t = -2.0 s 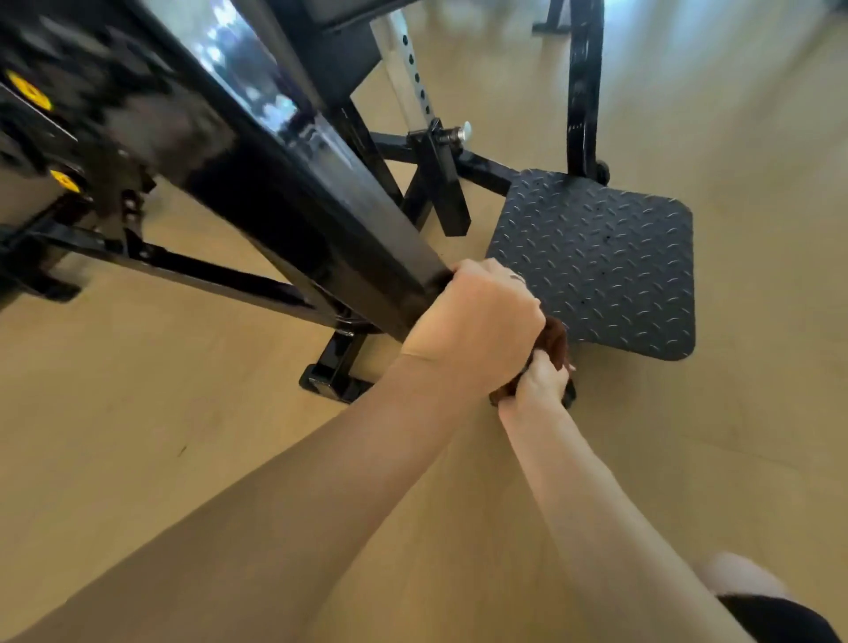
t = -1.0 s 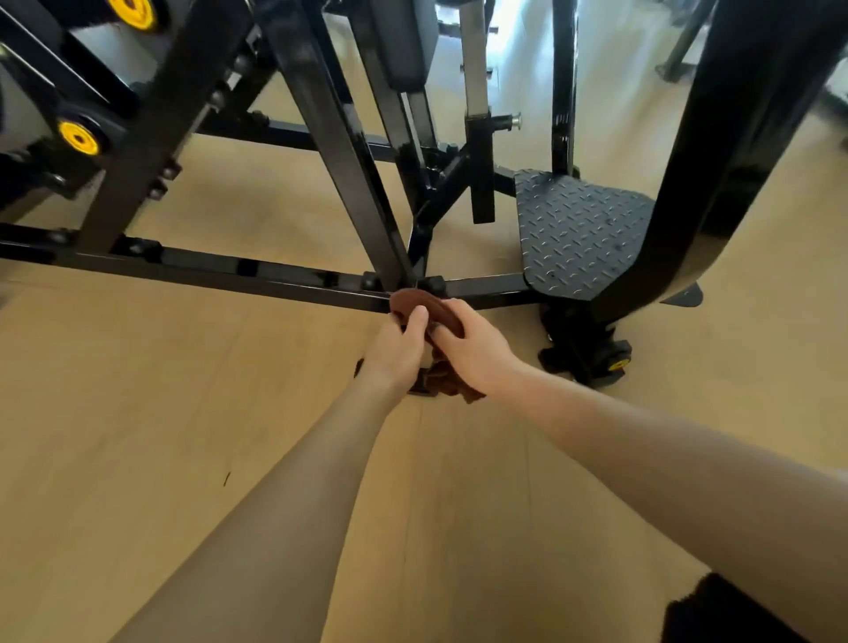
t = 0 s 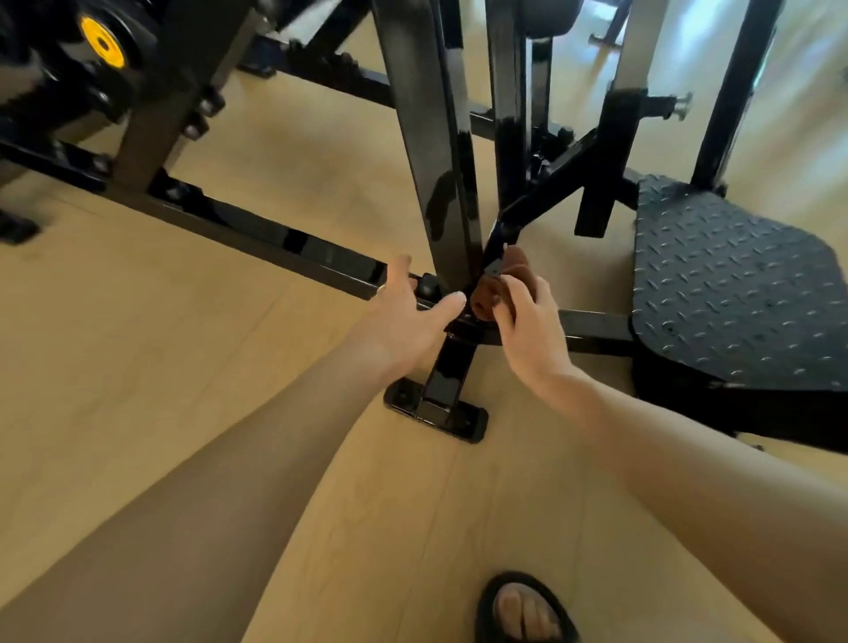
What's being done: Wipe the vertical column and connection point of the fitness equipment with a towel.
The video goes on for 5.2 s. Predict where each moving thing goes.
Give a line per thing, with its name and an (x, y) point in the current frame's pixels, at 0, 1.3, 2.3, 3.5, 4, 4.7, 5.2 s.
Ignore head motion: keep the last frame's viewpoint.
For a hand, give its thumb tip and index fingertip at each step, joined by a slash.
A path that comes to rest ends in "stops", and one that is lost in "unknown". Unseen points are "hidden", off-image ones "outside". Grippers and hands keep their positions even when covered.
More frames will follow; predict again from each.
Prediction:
brown towel: (501, 284) (505, 291) (532, 301) (456, 92) (468, 181) outside (458, 21)
left hand: (459, 291)/(408, 245) (481, 253)/(460, 233) (478, 255)/(463, 246) (408, 10)/(422, 36) (400, 35)/outside outside outside
right hand: (496, 305)/(499, 281) (497, 300)/(495, 290) (534, 303)/(533, 304) (493, 33)/(478, 33) (496, 142)/(479, 152) outside (444, 18)/outside

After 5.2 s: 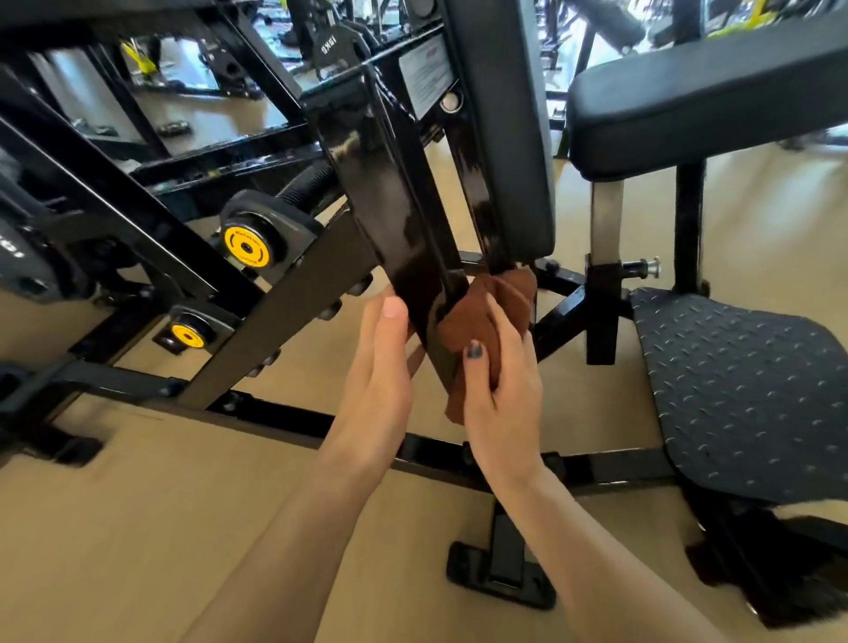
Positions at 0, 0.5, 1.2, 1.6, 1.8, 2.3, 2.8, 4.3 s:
brown towel: (480, 325) (463, 270) (474, 361) (505, 448) (501, 395) (508, 477) (510, 545) (580, 463)
left hand: (399, 294)/(422, 263) (379, 299)/(419, 273) (407, 335)/(471, 365) (456, 388)/(471, 394) (441, 383)/(477, 398) (479, 499)/(460, 451) (466, 521)/(459, 452) (511, 438)/(485, 395)
right hand: (472, 336)/(488, 295) (441, 306)/(476, 247) (426, 392)/(465, 341) (476, 485)/(486, 443) (470, 434)/(466, 397) (496, 517)/(500, 480) (495, 596)/(493, 552) (562, 467)/(551, 443)

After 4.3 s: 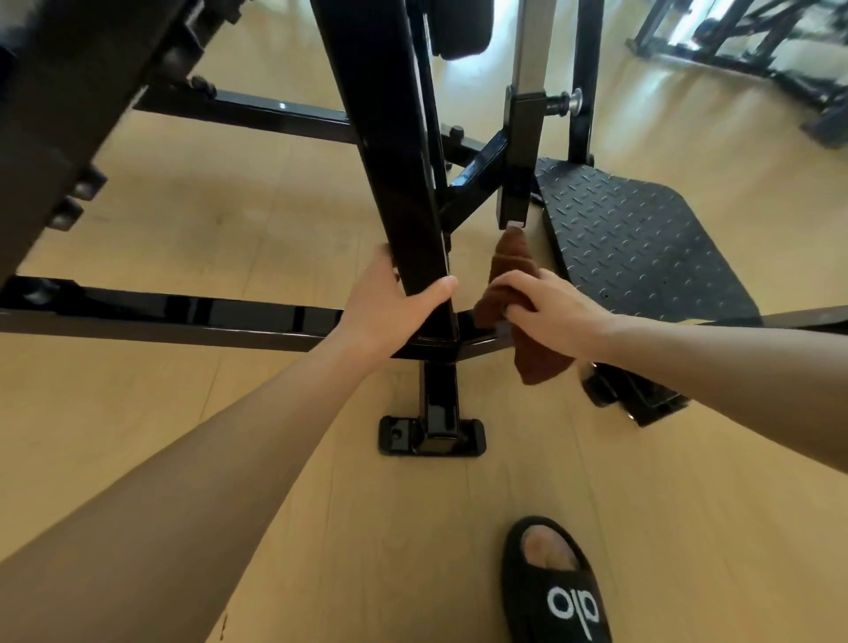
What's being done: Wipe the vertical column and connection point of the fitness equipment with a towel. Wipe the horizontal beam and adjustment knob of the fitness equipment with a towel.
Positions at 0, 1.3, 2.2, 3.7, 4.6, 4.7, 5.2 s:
brown towel: (517, 302) hidden (491, 294) (240, 327) (313, 312) (324, 320) (346, 333)
left hand: (453, 276)/(415, 239) (458, 268)/(417, 246) (338, 350)/(314, 274) (224, 259)/(242, 281) (260, 262)/(246, 235) (304, 290)/(303, 239) (369, 340)/(371, 286)
right hand: (500, 309)/(486, 289) (430, 297)/(423, 300) (449, 260)/(457, 281) (268, 300)/(277, 288) (328, 282)/(323, 275) (346, 289)/(342, 270) (378, 283)/(377, 271)

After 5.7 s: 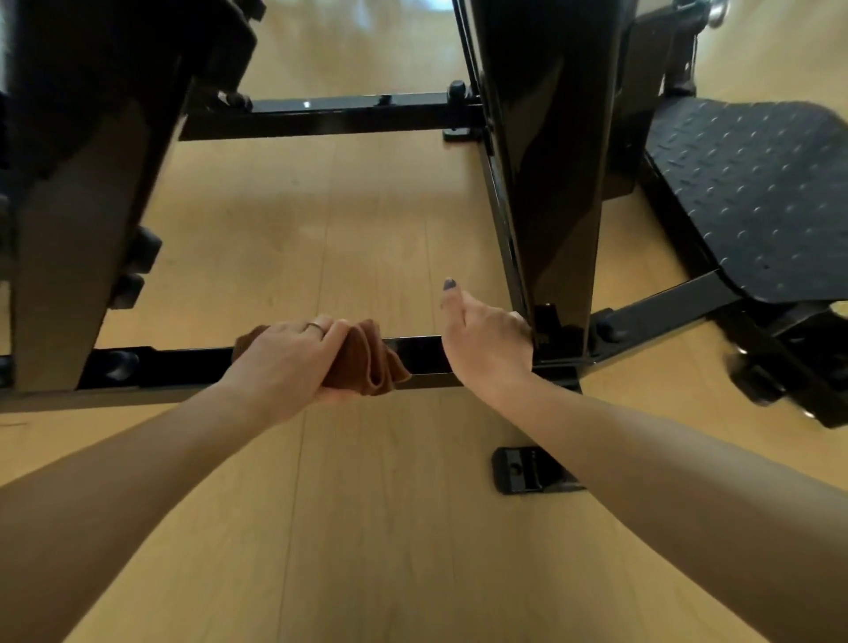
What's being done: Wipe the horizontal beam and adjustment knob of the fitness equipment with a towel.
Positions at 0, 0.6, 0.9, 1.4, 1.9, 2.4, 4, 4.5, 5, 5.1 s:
brown towel: (347, 358) (359, 359) (278, 362) (354, 362) (346, 358) (253, 365) (221, 393) outside outside outside
left hand: (358, 389)/(346, 325) (361, 388)/(360, 323) (286, 399)/(283, 325) (342, 389)/(349, 320) (360, 378)/(355, 317) (244, 405)/(245, 327) (229, 426)/(227, 373) outside outside outside
right hand: (454, 281)/(443, 317) (433, 327)/(456, 348) (432, 316)/(458, 350) (397, 327)/(415, 337) (401, 294)/(401, 337) (389, 308)/(403, 364) (350, 325)/(352, 328) (186, 321)/(182, 294) (132, 304)/(160, 294) (100, 286)/(105, 265)

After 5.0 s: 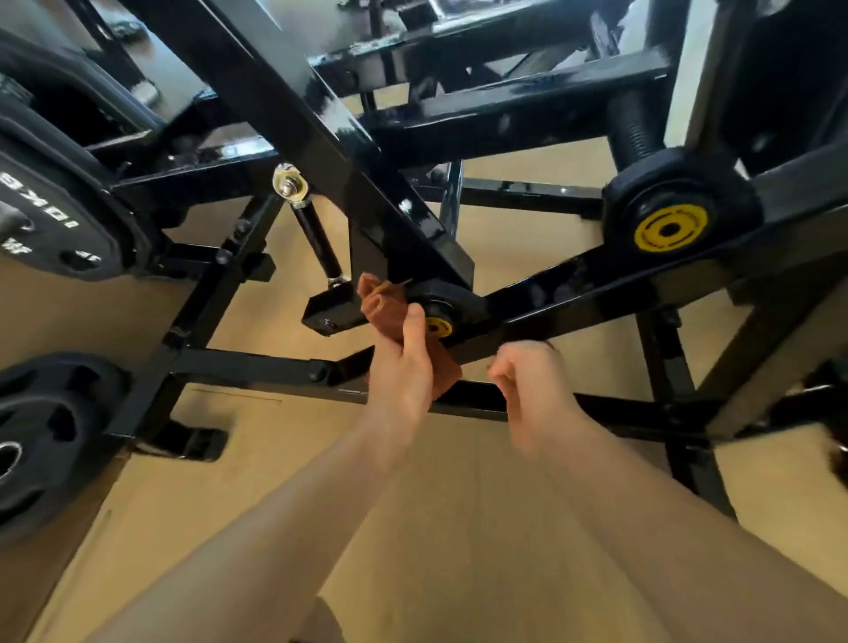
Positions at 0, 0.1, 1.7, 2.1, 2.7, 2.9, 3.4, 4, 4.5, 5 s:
brown towel: (400, 329) (396, 319) (399, 320) (471, 292) (520, 268) (527, 277) (558, 253) (687, 112) (713, 151) (719, 148)
left hand: (411, 301)/(416, 302) (403, 293)/(410, 300) (388, 288)/(404, 309) (565, 293)/(553, 279) (615, 248)/(624, 232) (612, 288)/(575, 254) (594, 234)/(612, 248) outside/(783, 136) (832, 214)/(766, 156) outside/(795, 164)
right hand: (489, 364)/(488, 354) (499, 358)/(510, 349) (520, 344)/(526, 335) (603, 361)/(589, 336) (641, 348)/(613, 305) (651, 351)/(617, 316) (690, 322)/(676, 310) (823, 261)/outside outside outside

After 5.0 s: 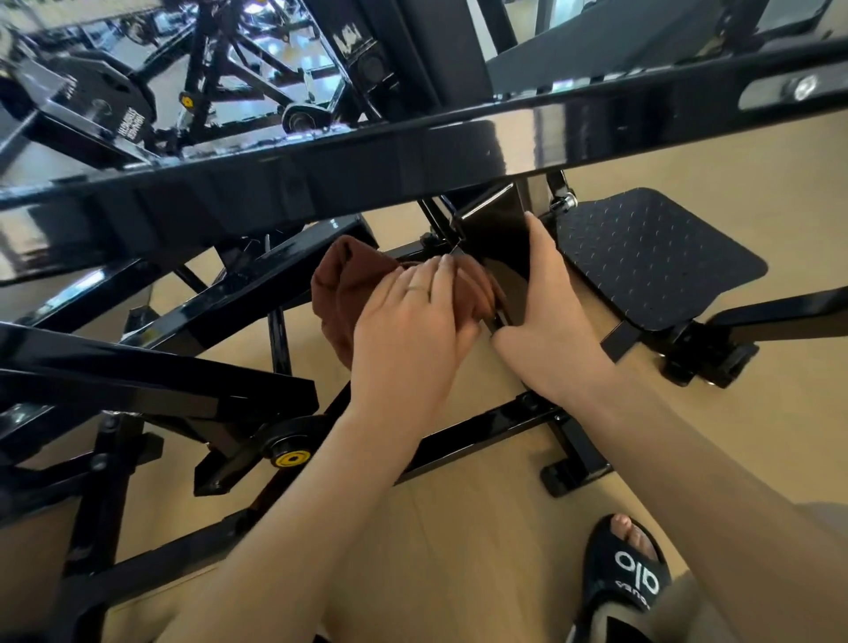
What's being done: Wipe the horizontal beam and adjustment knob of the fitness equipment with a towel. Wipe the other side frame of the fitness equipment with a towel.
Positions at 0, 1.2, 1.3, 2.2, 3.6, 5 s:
brown towel: (384, 289) (208, 384) (169, 379) hidden outside (237, 380)
left hand: (467, 308)/(436, 275) (179, 391)/(200, 337) (127, 366)/(143, 320) (253, 378)/(247, 332) outside outside
right hand: (485, 334)/(519, 217) (316, 396)/(272, 317) (274, 399)/(230, 322) (221, 350)/(239, 322) outside (234, 350)/(244, 337)

